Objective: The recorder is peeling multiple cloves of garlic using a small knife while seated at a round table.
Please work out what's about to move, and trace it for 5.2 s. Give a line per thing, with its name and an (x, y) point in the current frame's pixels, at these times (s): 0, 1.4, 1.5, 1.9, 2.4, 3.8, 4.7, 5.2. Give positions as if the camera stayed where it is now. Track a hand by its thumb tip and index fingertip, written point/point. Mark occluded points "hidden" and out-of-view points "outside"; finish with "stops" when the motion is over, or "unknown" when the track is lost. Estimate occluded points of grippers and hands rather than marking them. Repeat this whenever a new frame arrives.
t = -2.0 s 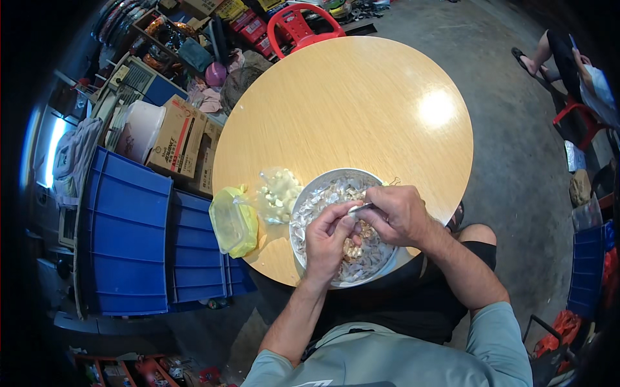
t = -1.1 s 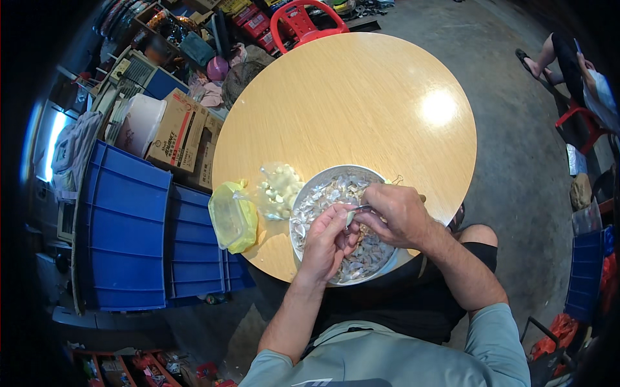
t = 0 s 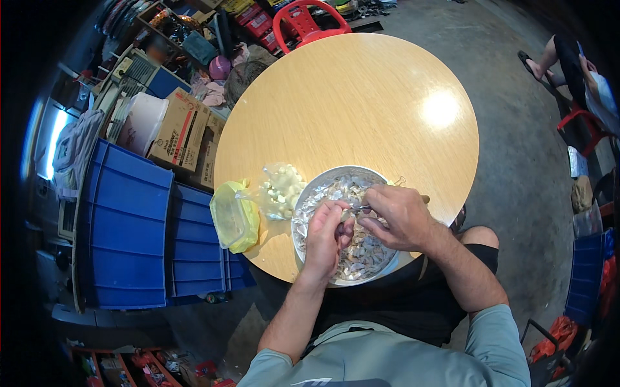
small knife: (362, 208) (366, 214) (366, 216) (366, 221) (366, 217) (365, 210) (362, 216) (365, 216)
garlic clove: (345, 214) (354, 213) (354, 213) (348, 213) (354, 215) (353, 215) (354, 224) (354, 224)
left hand: (338, 206)/(346, 205) (344, 207)/(359, 212) (344, 207)/(358, 211) (333, 205)/(349, 202) (345, 218)/(357, 211) (356, 223)/(348, 207) (358, 233)/(351, 216) (356, 234)/(353, 216)

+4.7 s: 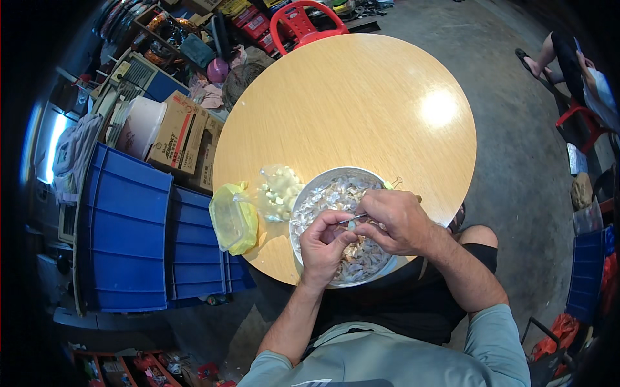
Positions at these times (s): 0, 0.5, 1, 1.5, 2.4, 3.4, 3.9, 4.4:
garlic clove: (351, 225) (351, 225) (353, 224) (353, 224) (353, 222) (353, 224) (353, 222) (340, 214)
left hand: (355, 234)/(348, 217) (353, 235)/(350, 217) (353, 232)/(352, 215) (356, 235)/(353, 215) (352, 232)/(351, 214) (354, 233)/(352, 214) (353, 231)/(353, 214) (338, 218)/(339, 203)

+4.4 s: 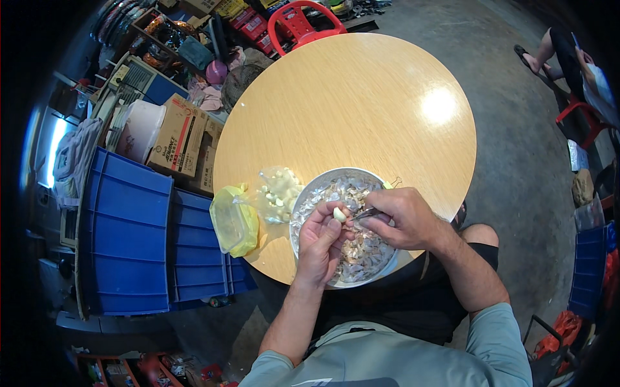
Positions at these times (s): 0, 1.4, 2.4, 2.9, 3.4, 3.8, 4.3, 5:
small knife: (367, 213) (363, 225) (357, 217) (360, 216) (360, 217) (363, 228) (362, 223) (359, 211)
garlic clove: (339, 215) (351, 224) (344, 222) (349, 220) (350, 223) (353, 227) (351, 225) (343, 219)
left hand: (337, 219)/(339, 204) (342, 221)/(351, 215) (332, 219)/(341, 213) (340, 219)/(344, 210) (343, 221)/(351, 210) (342, 223)/(353, 216) (340, 222)/(349, 216) (334, 220)/(336, 212)

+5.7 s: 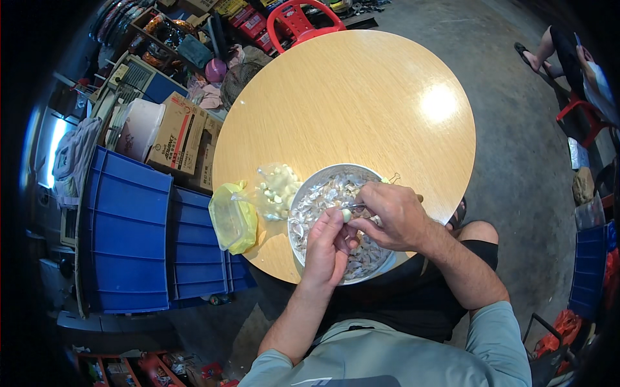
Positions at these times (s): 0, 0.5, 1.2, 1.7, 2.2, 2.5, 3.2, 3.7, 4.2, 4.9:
small knife: (357, 205) (356, 213) (361, 207) (371, 192) (372, 192) (374, 185) (374, 184) (370, 187) (355, 204) (359, 201)
garlic clove: hidden hidden hidden hidden hidden hidden hidden (350, 214) (341, 205) (352, 213)
left hand: (334, 211)/(345, 211) (339, 215)/(346, 212) (340, 218)/(343, 209) (284, 208)/(278, 205) (261, 189)/(257, 181) (309, 210)/(309, 204) (383, 240)/(389, 227) (355, 220)/(355, 206) (338, 209)/(342, 195) (354, 216)/(347, 206)
right hand: (357, 222)/(365, 205) (354, 225)/(366, 210) (358, 218)/(371, 208) (367, 203)/(380, 196) (369, 201)/(382, 194) (370, 196)/(382, 190) (370, 194)/(381, 188) (372, 197)/(380, 190) (357, 217)/(367, 205) (355, 213)/(372, 207)

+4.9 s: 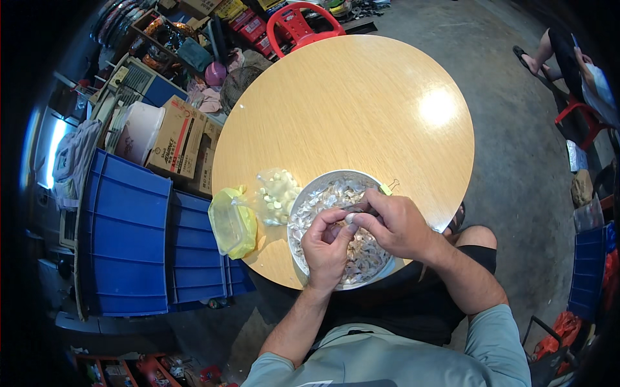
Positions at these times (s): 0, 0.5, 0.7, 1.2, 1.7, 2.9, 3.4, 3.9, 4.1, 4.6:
garlic clove: (351, 219) (353, 221) (348, 214) (341, 212) (342, 214) (346, 220) (349, 220) (332, 217) (336, 221) (345, 227)
left hand: (353, 222)/(346, 212) (357, 225)/(350, 216) (350, 221)/(344, 213) (340, 214)/(341, 202) (344, 220)/(341, 207) (351, 225)/(351, 208) (352, 226)/(353, 208) (327, 215)/(335, 204) (330, 217)/(340, 209) (337, 222)/(350, 218)
right hand: (354, 219)/(371, 213) (356, 218)/(369, 223) (352, 228)/(361, 226) (367, 214)/(374, 204) (362, 217)/(372, 207) (354, 223)/(368, 213) (358, 226)/(370, 217) (361, 220)/(370, 209) (362, 217)/(369, 207) (354, 227)/(367, 215)

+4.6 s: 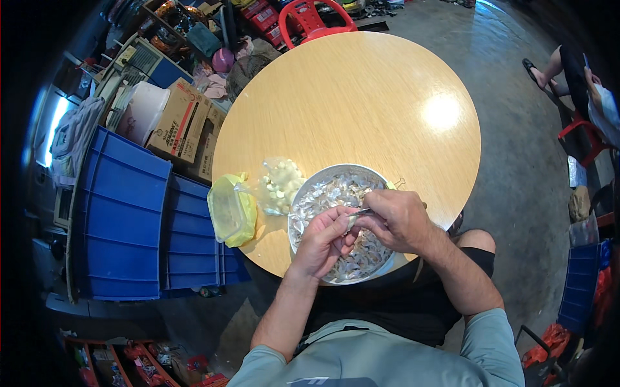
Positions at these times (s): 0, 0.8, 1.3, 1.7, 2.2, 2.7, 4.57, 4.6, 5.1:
garlic clove: (351, 221) (338, 209) (349, 216) (350, 218) (350, 209) (342, 212) (342, 210) (343, 211) (351, 214)
left hand: (343, 215)/(356, 212) (331, 205)/(342, 198) (341, 208)/(358, 208) (343, 209)/(360, 206) (339, 205)/(353, 200) (335, 206)/(349, 206) (332, 205)/(341, 202) (333, 206)/(342, 203) (341, 211)/(352, 209)

